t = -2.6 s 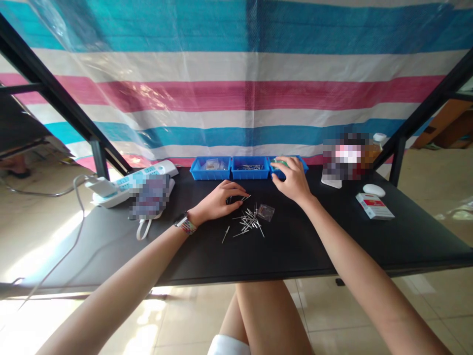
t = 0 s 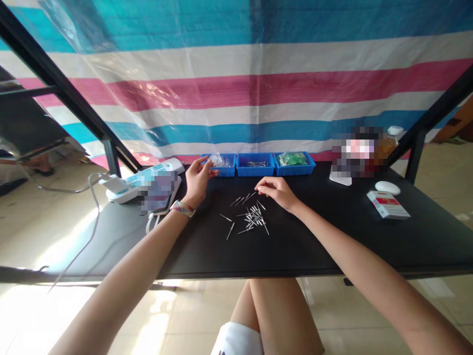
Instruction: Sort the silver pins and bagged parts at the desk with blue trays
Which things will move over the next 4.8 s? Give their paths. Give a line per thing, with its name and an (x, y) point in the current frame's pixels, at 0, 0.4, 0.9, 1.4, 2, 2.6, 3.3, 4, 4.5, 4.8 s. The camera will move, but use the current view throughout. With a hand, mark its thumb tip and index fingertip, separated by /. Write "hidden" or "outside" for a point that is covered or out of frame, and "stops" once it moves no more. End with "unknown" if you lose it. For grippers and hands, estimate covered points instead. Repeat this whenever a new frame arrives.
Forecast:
silver pin: hidden (251, 196) (252, 185) (250, 186) (248, 186) (251, 186) (269, 161) hidden hidden hidden
silver pin: hidden hidden hidden hidden hidden hidden hidden (249, 195) (248, 184) (248, 183)
left hand: (213, 161)/(210, 158) (207, 160)/(206, 154) (237, 178)/(238, 174) (247, 184)/(242, 190) (245, 183)/(239, 190) (248, 185)/(243, 190) (243, 196)/(243, 194) (246, 197)/(249, 196) (245, 184)/(242, 187) (245, 183)/(241, 188)
right hand: (258, 189)/(257, 193) (258, 195)/(257, 197) (256, 186)/(258, 184) (251, 188)/(256, 186) (251, 187)/(254, 186) (254, 182)/(256, 185) (274, 162)/(269, 162) (254, 195)/(253, 196) (251, 185)/(253, 183) (250, 183)/(254, 185)

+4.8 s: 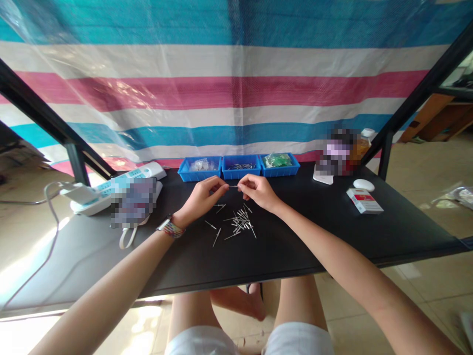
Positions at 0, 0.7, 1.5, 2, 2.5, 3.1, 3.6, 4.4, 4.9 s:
silver pin: hidden hidden (227, 196) (234, 191) (233, 186) (248, 168) (276, 193) stops
left hand: (230, 187)/(227, 193) (227, 186)/(227, 193) (221, 200)/(224, 197) (231, 193)/(230, 190) (231, 187)/(226, 193) (226, 204)/(226, 199) (222, 202)/(224, 202) (236, 190)/(229, 187) (232, 187)/(228, 191)
right hand: (235, 187)/(240, 188) (238, 186)/(243, 185) (241, 188)/(237, 189) (232, 193)/(238, 194) (234, 187)/(237, 187) (252, 169)/(251, 163) (261, 175)/(258, 176) (232, 194)/(238, 192) (236, 185)/(241, 184)

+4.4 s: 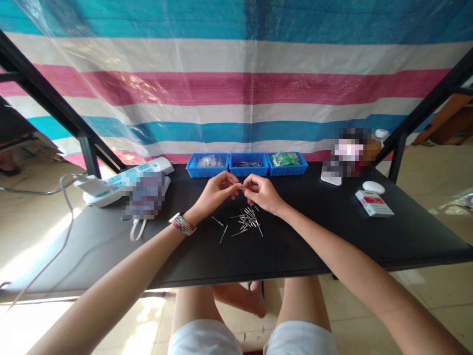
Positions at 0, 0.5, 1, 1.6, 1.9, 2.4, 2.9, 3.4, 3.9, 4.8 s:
silver pin: (288, 191) (288, 191) (288, 191) (288, 191) (271, 191) (243, 192) (242, 185) (242, 186) (243, 186) hidden
left hand: (244, 187)/(237, 184) (240, 184)/(236, 188) (241, 184)/(237, 192) (236, 183)/(236, 191) (236, 182)/(235, 191) (243, 191)/(238, 197) (239, 184)/(234, 194) (240, 185)/(234, 193) (241, 189)/(237, 191) (239, 185)/(237, 195)
right hand: (240, 191)/(246, 189) (245, 182)/(249, 181) (244, 185)/(250, 184) (282, 183)/(279, 182) (283, 189)/(281, 190) (242, 195)/(243, 195) (243, 188)/(248, 188) (243, 186)/(249, 185) (244, 184)/(248, 188) (256, 169)/(257, 158)

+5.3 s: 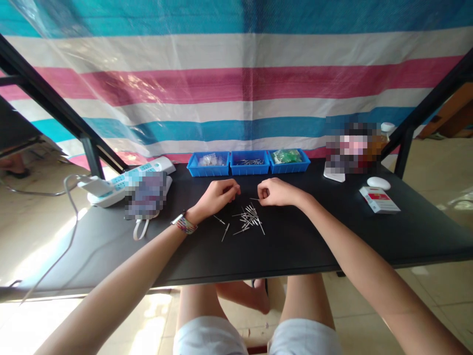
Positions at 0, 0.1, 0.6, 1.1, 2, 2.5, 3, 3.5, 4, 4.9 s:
silver pin: (255, 199) (252, 190) (244, 184) (244, 183) (251, 171) hidden hidden hidden hidden hidden
silver pin: hidden hidden hidden hidden hidden hidden hidden (253, 203) (248, 189) (244, 183)
left hand: (240, 187)/(239, 196) (242, 189)/(242, 188) (241, 185)/(235, 192) (242, 188)/(238, 188) (239, 181)/(237, 191) (242, 197)/(243, 199) (248, 204)/(249, 205) (248, 204)/(247, 206) (246, 193)/(243, 194) (242, 183)/(237, 189)
right hand: (262, 203)/(263, 201) (259, 195)/(261, 194) (243, 189)/(250, 185) (245, 182)/(251, 186) (251, 172)/(254, 171) (254, 203)/(252, 203) (258, 213)/(259, 210) (260, 203)/(259, 203) (249, 191)/(252, 189) (245, 186)/(250, 182)

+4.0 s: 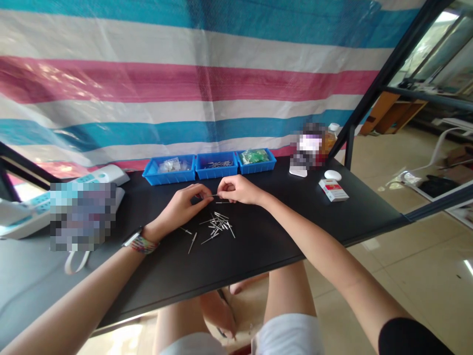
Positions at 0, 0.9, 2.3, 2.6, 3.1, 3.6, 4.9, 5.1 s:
silver pin: (222, 202) (222, 202) (218, 203) (213, 193) (209, 190) (209, 191) (210, 184) (223, 166)
left hand: (213, 199)/(210, 201) (207, 190)/(203, 196) (217, 207)/(216, 207) (211, 196)/(210, 201) (209, 194)/(208, 183) (211, 194)/(203, 198) (203, 187)/(203, 199) (203, 189)/(202, 200)
right hand: (216, 197)/(220, 195) (211, 192)/(217, 188) (223, 204)/(222, 204) (213, 194)/(216, 192) (204, 191)/(209, 191) (209, 194)/(212, 189) (214, 185)/(220, 183) (223, 167)/(228, 168)

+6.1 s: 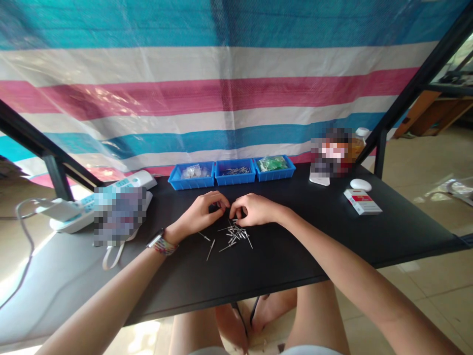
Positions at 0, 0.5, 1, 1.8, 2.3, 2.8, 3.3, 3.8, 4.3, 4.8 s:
silver pin: hidden hidden (227, 223) (227, 220) (231, 198) (228, 194) (228, 194) (229, 195) (240, 175) hidden
left hand: (223, 209)/(228, 211) (225, 207)/(228, 209) (219, 205)/(224, 205) (224, 205)/(228, 206) (228, 203)/(227, 203) (225, 195)/(224, 205) (225, 195)/(221, 201) (223, 193)/(222, 203) (221, 193)/(218, 207) (222, 194)/(219, 208)
right hand: (241, 223)/(232, 221) (235, 204)/(230, 206) (236, 216)/(231, 218) (235, 216)/(232, 218) (235, 197)/(238, 199) (231, 196)/(235, 195) (233, 194)/(235, 192) (235, 197)/(238, 195) (243, 176)/(247, 178) (237, 196)/(234, 195)

